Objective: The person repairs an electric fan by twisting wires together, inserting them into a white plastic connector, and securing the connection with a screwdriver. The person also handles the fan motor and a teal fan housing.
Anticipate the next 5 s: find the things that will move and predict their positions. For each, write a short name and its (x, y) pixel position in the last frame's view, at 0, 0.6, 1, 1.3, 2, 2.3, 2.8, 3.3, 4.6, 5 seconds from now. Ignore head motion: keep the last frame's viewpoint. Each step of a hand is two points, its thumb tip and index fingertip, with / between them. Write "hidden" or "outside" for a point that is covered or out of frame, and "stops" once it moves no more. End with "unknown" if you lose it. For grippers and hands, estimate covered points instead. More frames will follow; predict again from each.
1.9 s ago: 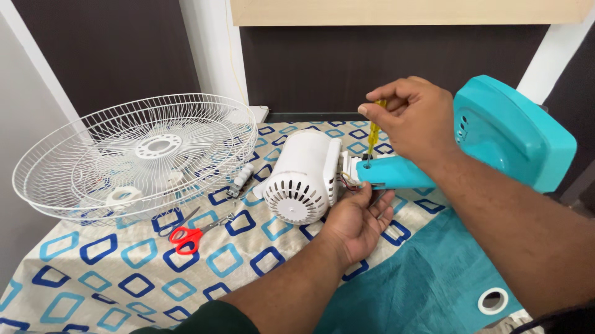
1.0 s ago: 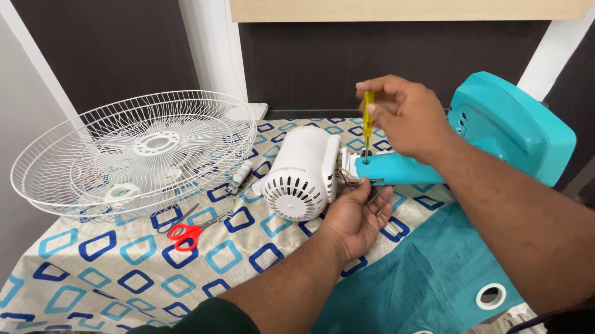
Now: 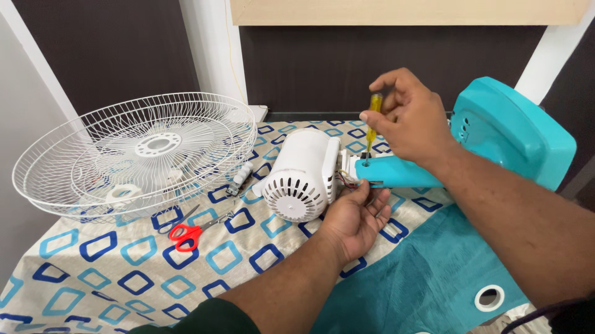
right hand: (365, 114)/(374, 96) (364, 117)/(371, 95) (358, 120)/(375, 95) (361, 115)/(358, 93) (360, 125)/(375, 94) (366, 117)/(371, 92) (361, 119)/(364, 92) (361, 119)/(384, 80) (367, 115)/(369, 86) (369, 122)/(383, 91)

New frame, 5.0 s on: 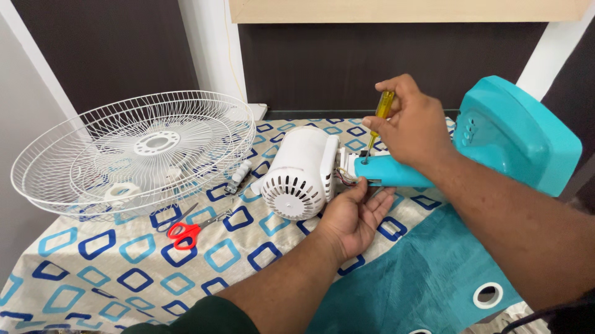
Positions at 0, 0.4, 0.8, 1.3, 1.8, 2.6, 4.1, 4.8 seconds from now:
yellow-handled screwdriver: (378, 121) (377, 123) (370, 122) (367, 124) (369, 123) (371, 122) (380, 121) (383, 121)
right hand: (367, 120)/(381, 88) (365, 123)/(382, 93) (365, 114)/(375, 89) (363, 119)/(364, 88) (366, 117)/(366, 87) (357, 119)/(370, 86) (362, 120)/(384, 83) (373, 107)/(389, 88)

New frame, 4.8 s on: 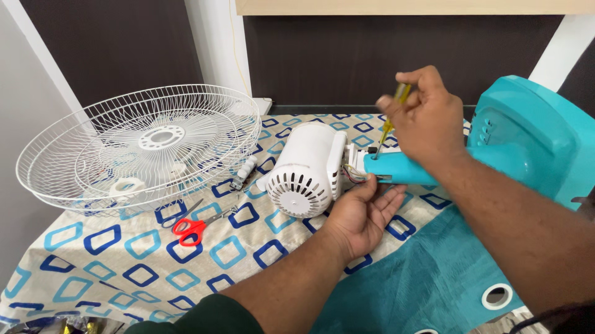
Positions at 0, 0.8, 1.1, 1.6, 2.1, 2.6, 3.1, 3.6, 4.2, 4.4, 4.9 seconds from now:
yellow-handled screwdriver: (392, 116) (385, 114) (383, 120) (382, 114) (385, 109) (385, 110) (390, 110) (396, 112) (406, 116) (404, 111) (397, 116)
teal fan body with white motor: (408, 169) (410, 168) (408, 170) (410, 168) (408, 165) (409, 165) (412, 167) (418, 169) (422, 171) (417, 165) (416, 168)
left hand: (371, 174)/(388, 173) (373, 184)/(383, 174) (375, 186)/(383, 175) (376, 181)/(382, 174) (376, 179)/(381, 173) (376, 179)/(386, 174) (382, 182)/(389, 175) (382, 178)/(392, 176) (384, 172)/(396, 176) (378, 168)/(393, 172) (379, 172)/(390, 168)
right hand: (382, 101)/(399, 81) (379, 108)/(392, 81) (379, 106)/(394, 84) (374, 104)/(384, 74) (371, 112)/(393, 73) (380, 110)/(395, 77) (391, 101)/(401, 71) (394, 109)/(406, 76) (405, 110)/(419, 78) (403, 109)/(420, 75) (394, 115)/(408, 80)

